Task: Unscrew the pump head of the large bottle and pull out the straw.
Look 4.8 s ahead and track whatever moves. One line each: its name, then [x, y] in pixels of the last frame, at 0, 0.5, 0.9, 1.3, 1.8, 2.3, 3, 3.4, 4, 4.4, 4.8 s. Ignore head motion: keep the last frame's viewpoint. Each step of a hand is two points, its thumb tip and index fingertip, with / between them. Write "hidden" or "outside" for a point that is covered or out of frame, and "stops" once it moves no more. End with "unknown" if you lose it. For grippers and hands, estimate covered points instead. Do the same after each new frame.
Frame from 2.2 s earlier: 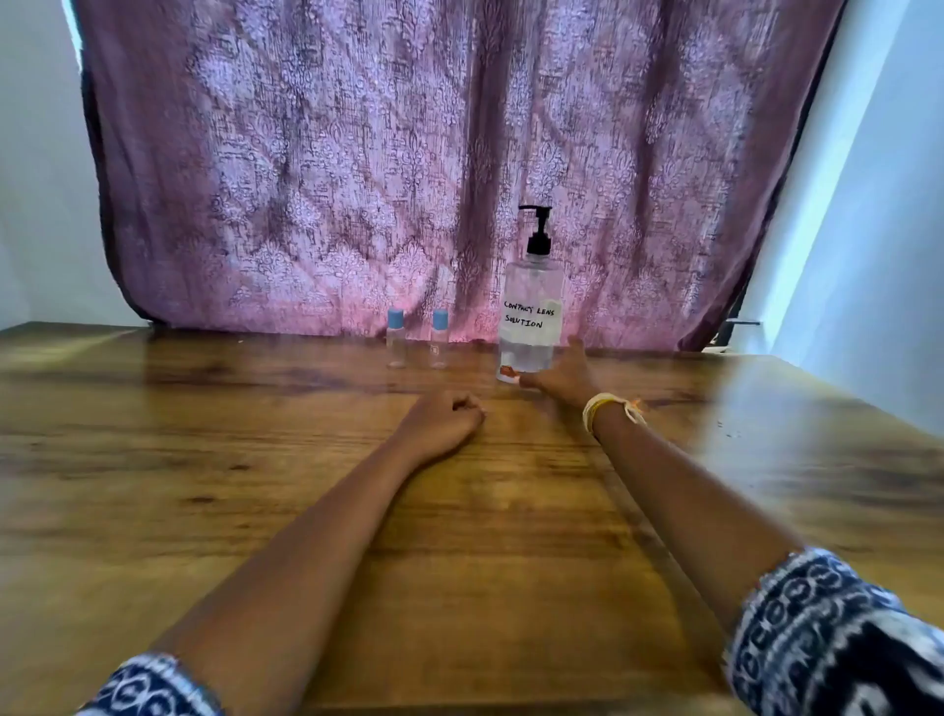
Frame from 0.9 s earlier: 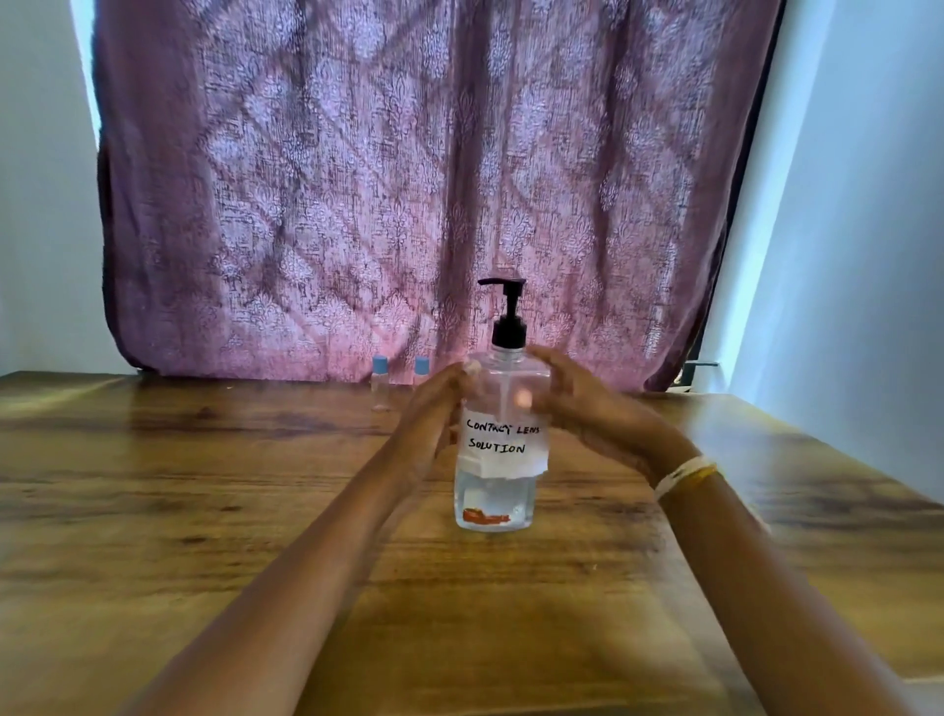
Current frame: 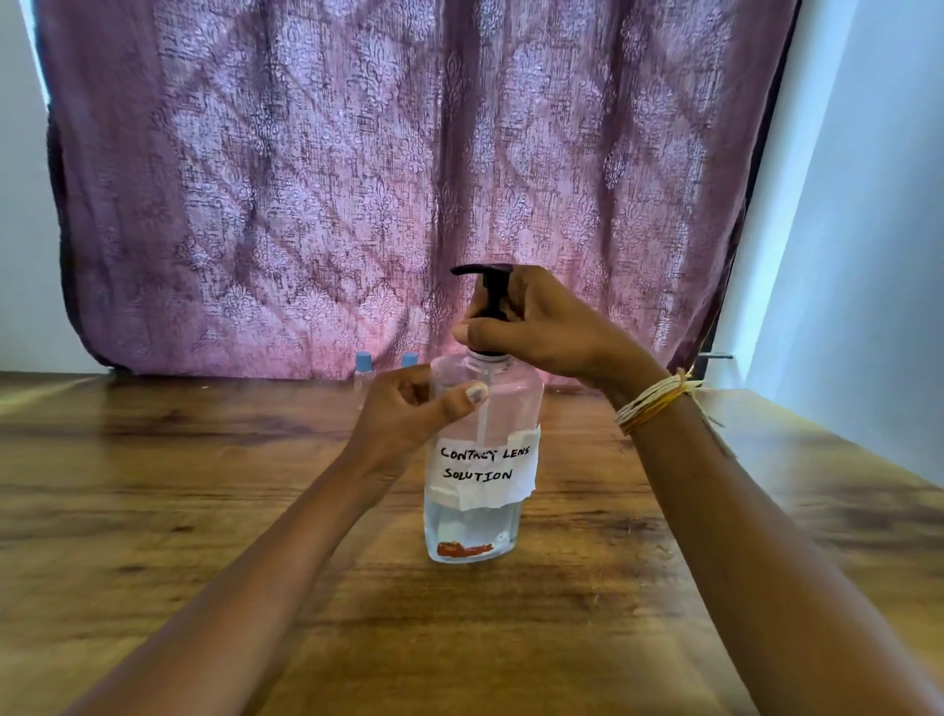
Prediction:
large clear labeled bottle: [482, 458] [477, 466] [479, 468] [478, 467] [477, 467] [478, 466] [478, 467] [478, 468] [477, 474] stops
black pump head with straw: [491, 319] [482, 325] [484, 324] [485, 320] [482, 321] [482, 319] [484, 318] [482, 318] [486, 233] [529, 141] outside
left hand: [475, 390]/[481, 387] [472, 390]/[482, 396] [479, 395]/[483, 397] [474, 392]/[482, 399] [482, 396]/[489, 392] [481, 390]/[487, 393] [476, 386]/[494, 387] [477, 391]/[488, 396] [482, 389]/[492, 391] [503, 380]/[478, 350] [514, 351]/[484, 296]
right hand: [454, 333]/[467, 325] [474, 344]/[464, 299] [482, 339]/[463, 294] [469, 350]/[467, 293] [477, 343]/[474, 291] [483, 331]/[475, 288] [470, 341]/[471, 287] [474, 338]/[468, 295] [486, 245]/[477, 229] [521, 144]/[512, 136] outside

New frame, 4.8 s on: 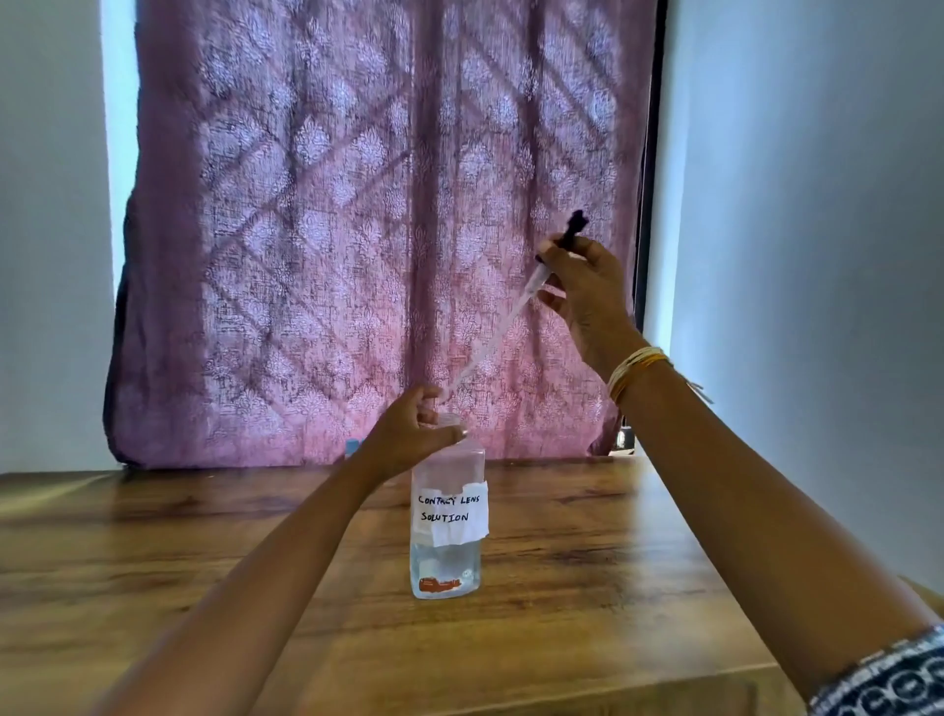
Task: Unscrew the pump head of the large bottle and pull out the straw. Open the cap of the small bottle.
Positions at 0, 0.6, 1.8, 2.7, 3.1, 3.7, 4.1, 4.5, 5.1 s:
large clear labeled bottle: [447, 517] [450, 518] [391, 495] [370, 482] [384, 490] [392, 496] stops
black pump head with straw: [555, 252] [573, 521] [592, 543] stops
small clear bottle: hidden hidden hidden hidden [433, 514] [461, 559] [425, 593] [419, 597] [418, 600]
small blue cap: hidden hidden hidden hidden [434, 484] [463, 524] [423, 552] [419, 545] [419, 553]
left hand: [465, 430]/[446, 396] [464, 459]/[438, 434] [403, 540]/[396, 504] [381, 521]/[369, 494] [400, 533]/[391, 503] [396, 568]/[357, 552] [435, 591]/[426, 571] [429, 586]/[427, 575] [428, 594]/[426, 581]
right hand: [542, 251]/[545, 246] [571, 533]/[557, 517] [459, 520]/[459, 537] [392, 467]/[390, 472] [429, 526]/[439, 522] [446, 581]/[461, 552] [422, 627]/[422, 590] [396, 562]/[416, 540] [414, 563]/[401, 534]

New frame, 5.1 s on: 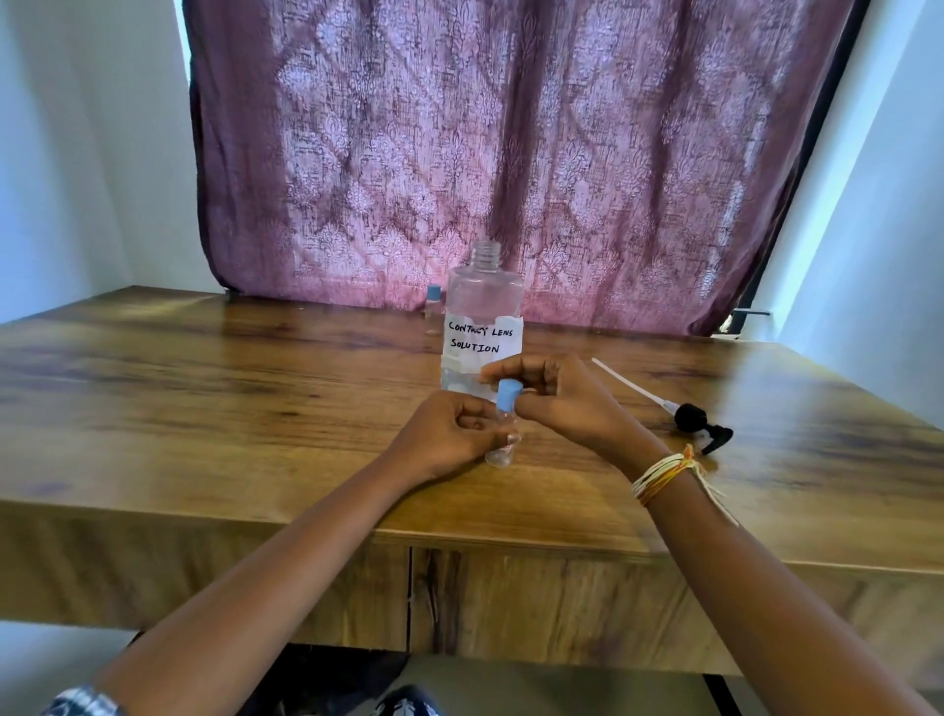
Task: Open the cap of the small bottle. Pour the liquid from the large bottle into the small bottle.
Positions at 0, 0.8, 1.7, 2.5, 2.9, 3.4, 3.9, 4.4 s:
large clear labeled bottle: [481, 334] [481, 334] [481, 334] [481, 334] [481, 334] [499, 333] [551, 313] [541, 324]
small clear bottle: [501, 438] [504, 438] [503, 434] [502, 430] [487, 428] [469, 423] [514, 388] [512, 392]
small blue cap: [509, 394] [511, 388] [527, 364] [594, 407] stops
left hand: [513, 434]/[510, 424] [515, 436]/[512, 421] [517, 437]/[512, 423] [516, 438]/[515, 420] [503, 432]/[498, 419] [485, 419]/[487, 408] [524, 393]/[529, 374] [518, 373]/[530, 362]
right hand: [501, 404]/[490, 374] [500, 409]/[504, 357] [522, 377]/[523, 356] [588, 411]/[609, 378] [512, 347]/[547, 312] [482, 319]/[514, 285] [527, 331]/[558, 280] [534, 356]/[548, 304]

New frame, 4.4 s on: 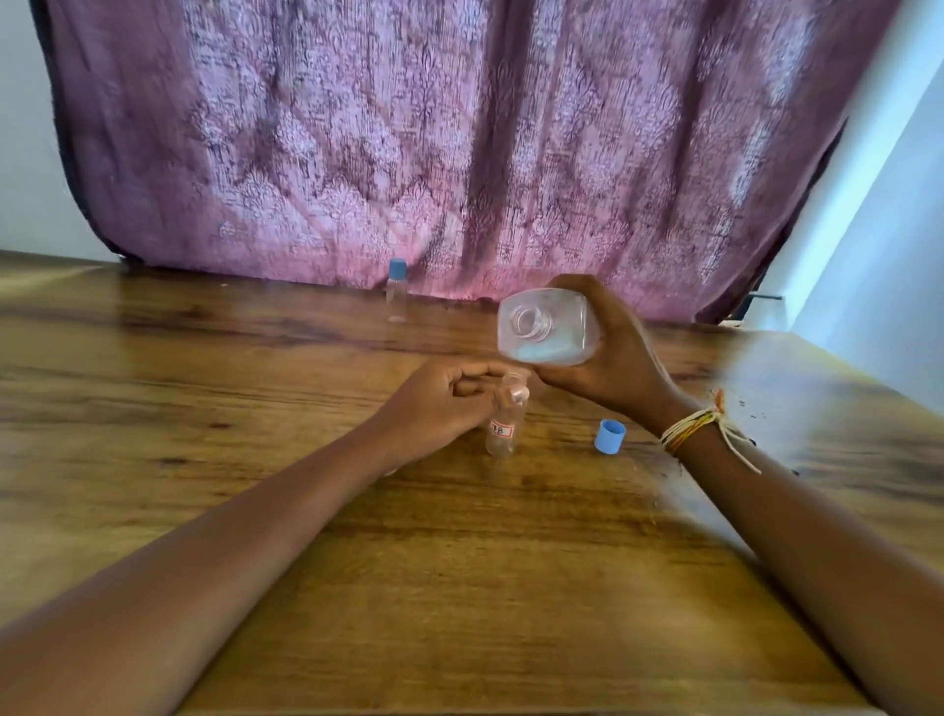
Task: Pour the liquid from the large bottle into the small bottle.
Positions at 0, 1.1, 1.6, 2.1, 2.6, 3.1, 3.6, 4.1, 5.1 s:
large clear labeled bottle: [549, 328] [555, 348] [560, 344] stops
right hand: [532, 366]/[553, 294] [539, 371]/[554, 313] [541, 365]/[557, 307] [548, 354]/[561, 304] stops

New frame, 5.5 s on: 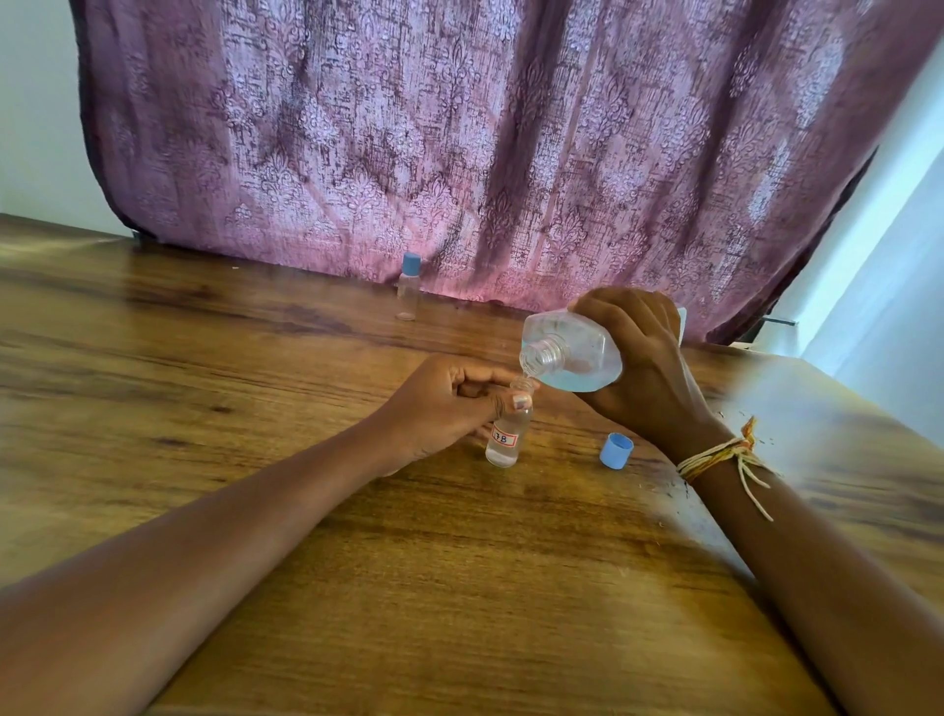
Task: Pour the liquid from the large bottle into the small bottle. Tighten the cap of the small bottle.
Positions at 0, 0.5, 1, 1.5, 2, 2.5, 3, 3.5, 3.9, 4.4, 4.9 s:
large clear labeled bottle: [578, 350] [583, 324] [564, 299] [550, 310] [556, 301] stops
small blue cap: [615, 450] [615, 450] [615, 450] [615, 450] [615, 450] [572, 368] [532, 378] [531, 378] [531, 381] stops
left hand: [518, 400]/[534, 384] [523, 399]/[540, 385] [522, 398]/[540, 385] [523, 398]/[540, 385] [526, 404]/[541, 389] [525, 420]/[534, 386] [527, 428]/[534, 401] [525, 432]/[536, 410] stops
right hand: [555, 364]/[576, 314] [557, 357]/[597, 281] [547, 274]/[577, 241] [533, 296]/[550, 257] [588, 396]/[606, 391] [553, 377]/[556, 355] [534, 391]/[534, 360] [511, 394]/[535, 343] [525, 395]/[537, 329] [538, 396]/[539, 325] [531, 399]/[534, 339]

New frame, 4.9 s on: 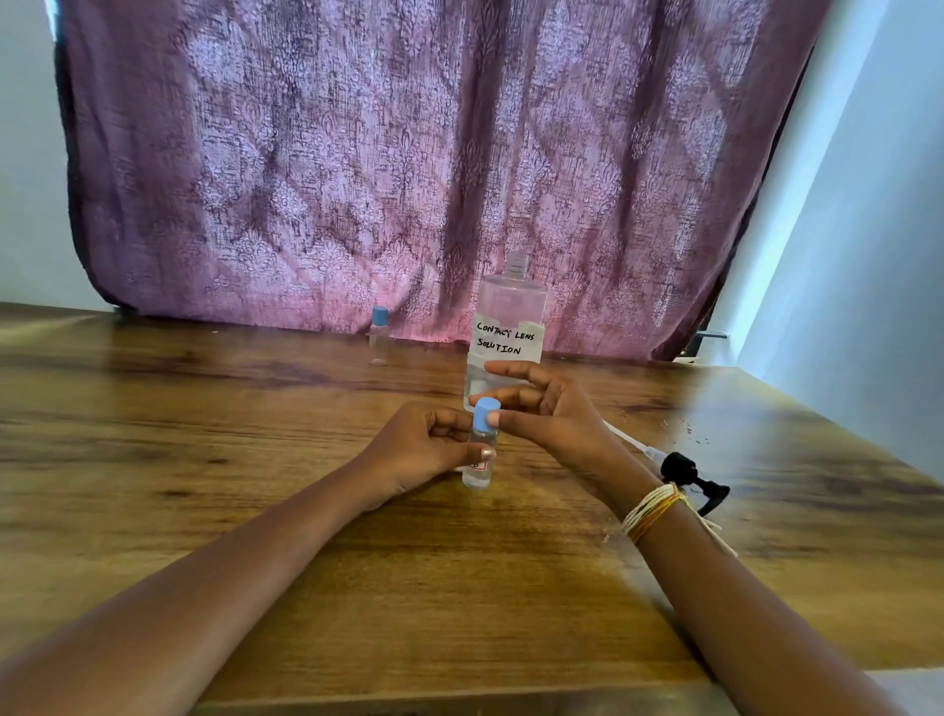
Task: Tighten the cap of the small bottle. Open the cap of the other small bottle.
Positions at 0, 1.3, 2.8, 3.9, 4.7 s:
small clear bottle: [479, 461] [460, 439] [419, 362] stops
small blue cap: [487, 413] [466, 397] [422, 331] stops
small clear bottle: [379, 345] [379, 345] [375, 333] [446, 429] [454, 445]
small blue cap: [381, 316] [381, 316] [376, 315] [450, 389] [459, 398]
left hand: [492, 452]/[497, 433] [468, 431]/[473, 417] [317, 383]/[328, 375] [456, 427]/[457, 406] [463, 440]/[475, 426]
right hand: [488, 423]/[487, 372] [456, 452]/[462, 414] [363, 341]/[389, 334] [457, 422]/[453, 387] [449, 415]/[448, 391]

